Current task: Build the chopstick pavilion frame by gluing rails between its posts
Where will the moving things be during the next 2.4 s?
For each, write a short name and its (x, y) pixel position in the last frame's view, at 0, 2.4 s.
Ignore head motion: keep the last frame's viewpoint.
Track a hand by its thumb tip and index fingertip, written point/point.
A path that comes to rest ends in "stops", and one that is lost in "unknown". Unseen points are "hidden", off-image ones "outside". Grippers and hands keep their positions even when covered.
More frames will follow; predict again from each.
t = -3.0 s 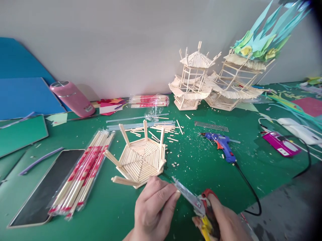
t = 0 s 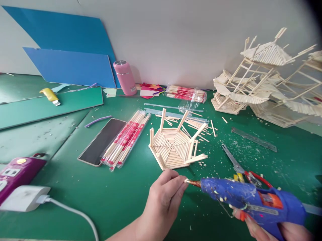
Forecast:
left hand: (185, 184)/(191, 188) (180, 173)/(186, 172)

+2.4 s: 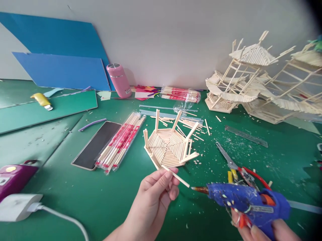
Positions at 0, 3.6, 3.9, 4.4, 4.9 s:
blue hot glue gun: hidden hidden hidden (273, 164) (260, 158)
left hand: (173, 172)/(179, 171) (181, 173)/(184, 172) (182, 175)/(185, 175) (182, 174)/(185, 174) (183, 175)/(186, 181)

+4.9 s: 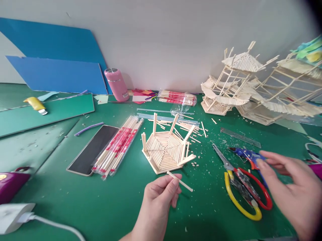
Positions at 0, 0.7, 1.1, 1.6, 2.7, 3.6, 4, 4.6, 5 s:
short cut chopstick piece: (180, 181) (177, 181) (178, 182) (185, 147) (162, 140) (164, 155) stops
hexagonal chopstick pavilion frame with posts: (166, 150) (166, 150) (164, 151) (165, 152) (164, 160) (163, 163) stops
left hand: (181, 177)/(184, 184) (169, 194)/(172, 195) (157, 170)/(161, 171) (162, 153)/(161, 164) (157, 169)/(156, 164) (156, 173)/(156, 166) (156, 173)/(154, 167) stops
right hand: (257, 168)/(256, 160) (184, 182)/(178, 184) (187, 184)/(179, 185) (192, 155)/(188, 154) (167, 144)/(164, 146) (172, 153)/(172, 163) (172, 155)/(172, 165) (172, 154)/(170, 163) (174, 154)/(171, 164)

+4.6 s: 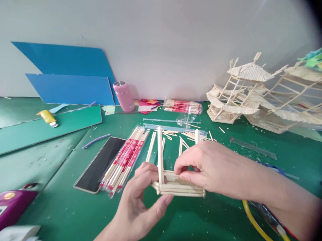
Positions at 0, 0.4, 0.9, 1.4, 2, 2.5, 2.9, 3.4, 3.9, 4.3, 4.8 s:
short cut chopstick piece: (177, 176) (178, 176) (177, 175) (177, 175) (178, 174) (172, 175) (168, 178) (168, 178) (169, 173) stops
hexagonal chopstick pavilion frame with posts: (177, 183) (178, 183) (178, 182) (178, 182) (179, 179) (177, 185) (174, 190) (174, 190) (179, 182) (179, 182) (175, 184)
left hand: (169, 194)/(166, 189) (169, 194)/(166, 190) (169, 194)/(165, 190) (169, 195)/(167, 191) (170, 190)/(168, 187) (171, 195)/(169, 191) (172, 201)/(171, 195) (171, 201)/(170, 194) (169, 191)/(167, 188) (168, 189)/(168, 186) (168, 193)/(165, 190)
right hand: (187, 173)/(186, 184) (190, 173)/(187, 185) (188, 172)/(187, 184) (187, 173)/(190, 186) (188, 169)/(183, 179) (178, 176)/(189, 185) (175, 177)/(187, 186) (174, 179)/(186, 188) (173, 175)/(183, 183) (172, 174)/(178, 181) (176, 176)/(187, 184)

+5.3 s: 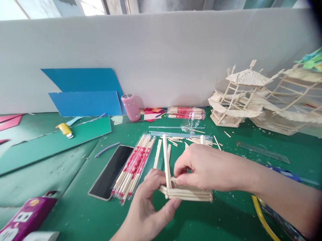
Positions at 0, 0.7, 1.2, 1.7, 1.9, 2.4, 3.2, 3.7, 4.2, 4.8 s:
short cut chopstick piece: (176, 180) (185, 183) (180, 182) hidden hidden hidden hidden hidden hidden hidden
hexagonal chopstick pavilion frame with posts: (183, 189) (185, 188) (183, 190) (194, 194) (194, 192) (193, 186) stops
left hand: (179, 200)/(177, 193) (173, 201)/(175, 194) (157, 200)/(158, 186) (195, 200)/(200, 202) (192, 199)/(193, 214) (197, 200)/(197, 212) (200, 195)/(199, 209) (202, 193)/(201, 205) (196, 200)/(193, 214) (195, 200)/(192, 216)
right hand: (183, 181)/(188, 190) (223, 197)/(224, 196) (208, 207)/(206, 200) (205, 212)/(204, 207) (207, 210)/(205, 204) (209, 209)/(205, 200) (209, 206)/(205, 200) (209, 204)/(205, 198) (209, 205)/(205, 199) (209, 207)/(205, 199)

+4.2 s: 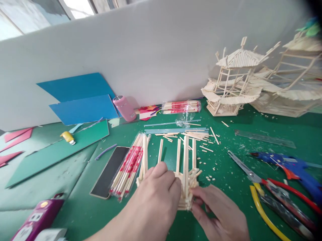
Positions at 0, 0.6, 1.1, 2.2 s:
left hand: (178, 196)/(176, 210) (177, 197)/(174, 213) (176, 196)/(175, 210) (176, 187)/(175, 206)

